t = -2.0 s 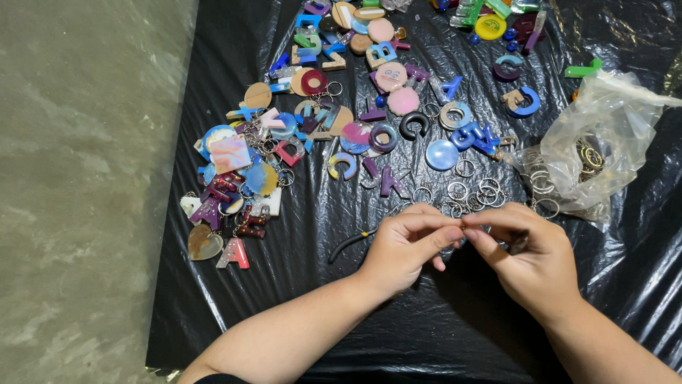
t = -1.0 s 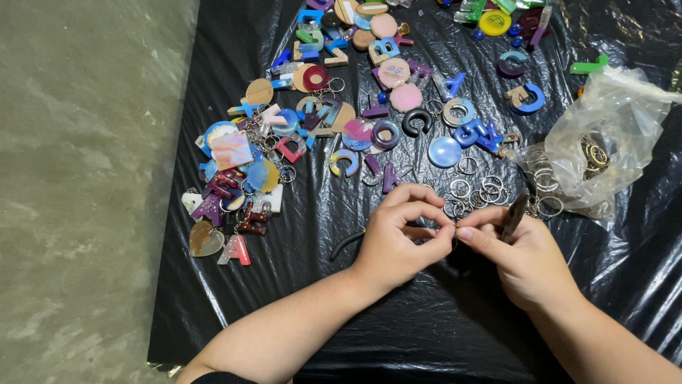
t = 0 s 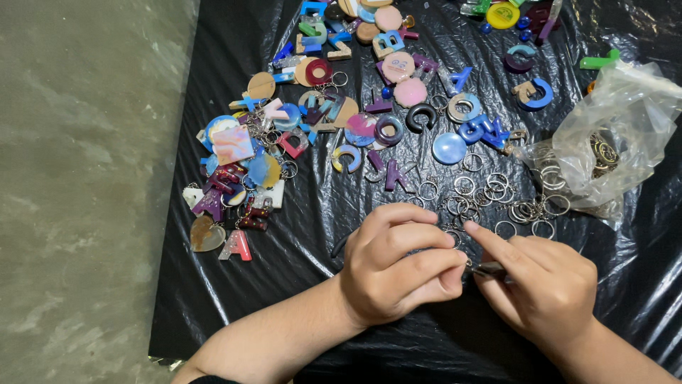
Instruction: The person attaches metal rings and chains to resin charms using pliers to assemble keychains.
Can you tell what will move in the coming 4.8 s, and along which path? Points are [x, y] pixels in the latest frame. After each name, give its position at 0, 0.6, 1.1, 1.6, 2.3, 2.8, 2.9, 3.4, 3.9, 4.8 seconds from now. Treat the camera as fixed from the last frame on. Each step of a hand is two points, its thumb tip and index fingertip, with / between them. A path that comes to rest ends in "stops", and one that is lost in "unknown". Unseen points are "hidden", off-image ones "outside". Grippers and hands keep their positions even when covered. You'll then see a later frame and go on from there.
needle-nose pliers with black and yellow handles: [492, 270] [487, 265] [486, 254] [482, 249] [463, 239] [513, 250] [534, 258] [576, 289] [526, 208] [513, 221]
metal key ring with chain: [469, 265] [467, 264] [470, 247] [462, 236] [453, 222] [465, 240] [473, 243] [518, 241] [483, 203] [450, 201]
left hand: [466, 267]/[459, 255] [464, 258]/[458, 252] [474, 256]/[474, 244] [475, 251]/[481, 237] [453, 228]/[460, 223] [465, 242]/[470, 237] [465, 245]/[470, 245] [517, 235]/[527, 230] [476, 203]/[489, 191] [416, 212]/[429, 204]
right hand: [480, 255]/[473, 224] [475, 257]/[468, 228] [474, 260]/[465, 230] [467, 260]/[472, 274] [448, 254]/[450, 215] [476, 242]/[470, 234] [484, 246]/[477, 235] [517, 253]/[528, 237] [501, 206]/[493, 188] [471, 230]/[488, 227]

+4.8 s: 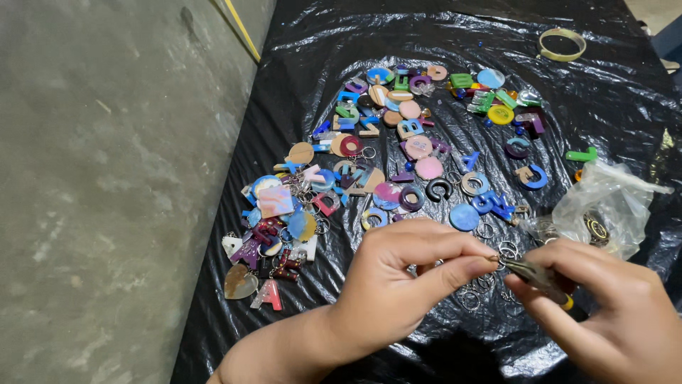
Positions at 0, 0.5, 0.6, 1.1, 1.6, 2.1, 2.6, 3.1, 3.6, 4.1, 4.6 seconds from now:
needle-nose pliers with black and yellow handles: [543, 281] [541, 288] [544, 288] [546, 294] [548, 293] [547, 294] [543, 305] [541, 318] [542, 294] stops
metal key ring with chain: [499, 261] [498, 272] [499, 274] [498, 283] [498, 282] [502, 278] [499, 282] [498, 293] [495, 277] [495, 270] [495, 271]
left hand: [487, 267]/[493, 262] [485, 271]/[494, 261] [484, 270]/[495, 261] [484, 270]/[501, 269] [486, 271]/[499, 266] [492, 277]/[499, 265] [495, 283]/[487, 267] [494, 287]/[487, 277] [488, 277]/[495, 270] [494, 270]/[491, 266] [491, 271]/[490, 266]
right hand: [510, 286]/[522, 285] [513, 289]/[519, 280] [517, 289]/[523, 278] [528, 292]/[525, 279] [521, 286]/[532, 270] [522, 294]/[516, 282] [511, 319]/[508, 301] [516, 339]/[494, 319] [523, 297]/[522, 286] [519, 295]/[515, 283] [526, 296]/[519, 281]

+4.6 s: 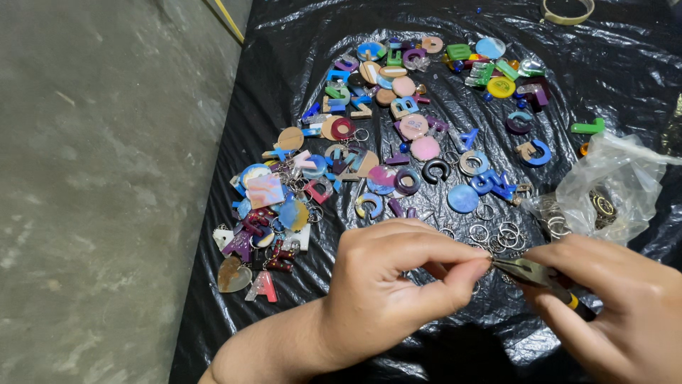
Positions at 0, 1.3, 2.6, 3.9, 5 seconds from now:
needle-nose pliers with black and yellow handles: [543, 278] [561, 238] [543, 241] [547, 256] [547, 267]
needle-nose pliers with black and yellow handles: hidden [393, 268] [400, 232] [410, 254] [417, 264]
metal key ring with chain: [491, 260] [503, 212] [488, 222] [487, 244] [487, 256]
left hand: [484, 263]/[484, 258] [380, 292]/[372, 293] [398, 277]/[406, 262] [395, 292]/[391, 270] [414, 286]/[420, 253]
right hand: [526, 284]/[519, 267] [544, 245]/[547, 244] [531, 251]/[535, 250] [543, 265]/[546, 244] [535, 274]/[540, 259]

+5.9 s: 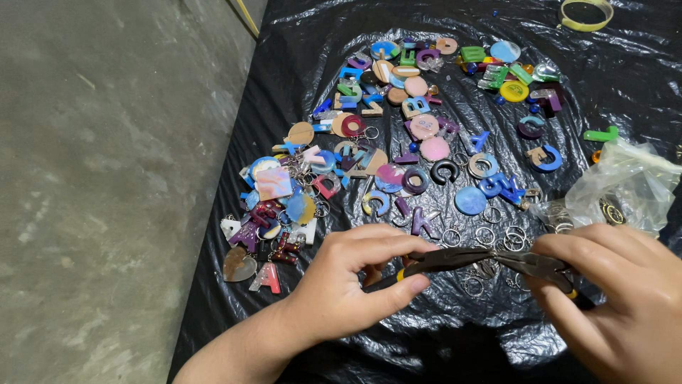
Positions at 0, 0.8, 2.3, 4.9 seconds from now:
needle-nose pliers with black and yellow handles: [543, 268] [549, 265] [533, 237] hidden
needle-nose pliers with black and yellow handles: [430, 261] [433, 265] [428, 243] [426, 265]
metal key ring with chain: [493, 256] [492, 254] [567, 256] hidden
left hand: [425, 281]/[434, 251] [423, 286]/[433, 263] [420, 266]/[421, 241] [440, 187]/[446, 154]
right hand: [530, 268]/[531, 254] [530, 246]/[557, 246] [518, 235]/[527, 225] unknown

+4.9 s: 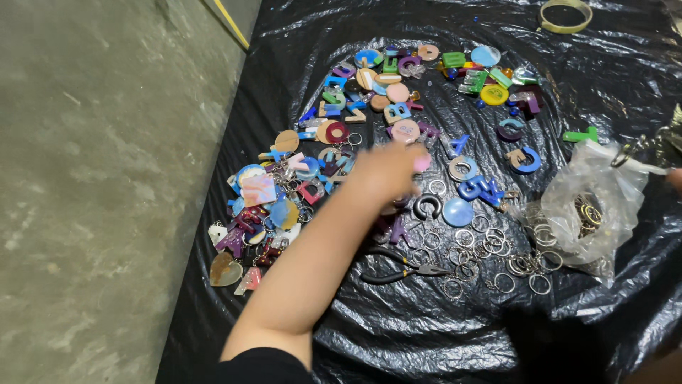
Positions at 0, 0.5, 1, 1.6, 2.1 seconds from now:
round pale pink charm with lettering: [405, 131] [405, 131] [398, 154] [391, 156] [391, 156]
blue and tan letter B charm: [396, 112] [396, 112] [396, 112] [391, 117] [383, 128]
left hand: [420, 192]/[427, 160] [400, 136]/[407, 132] [397, 162]/[401, 145] [373, 134]/[385, 116] [347, 116]/[370, 106]

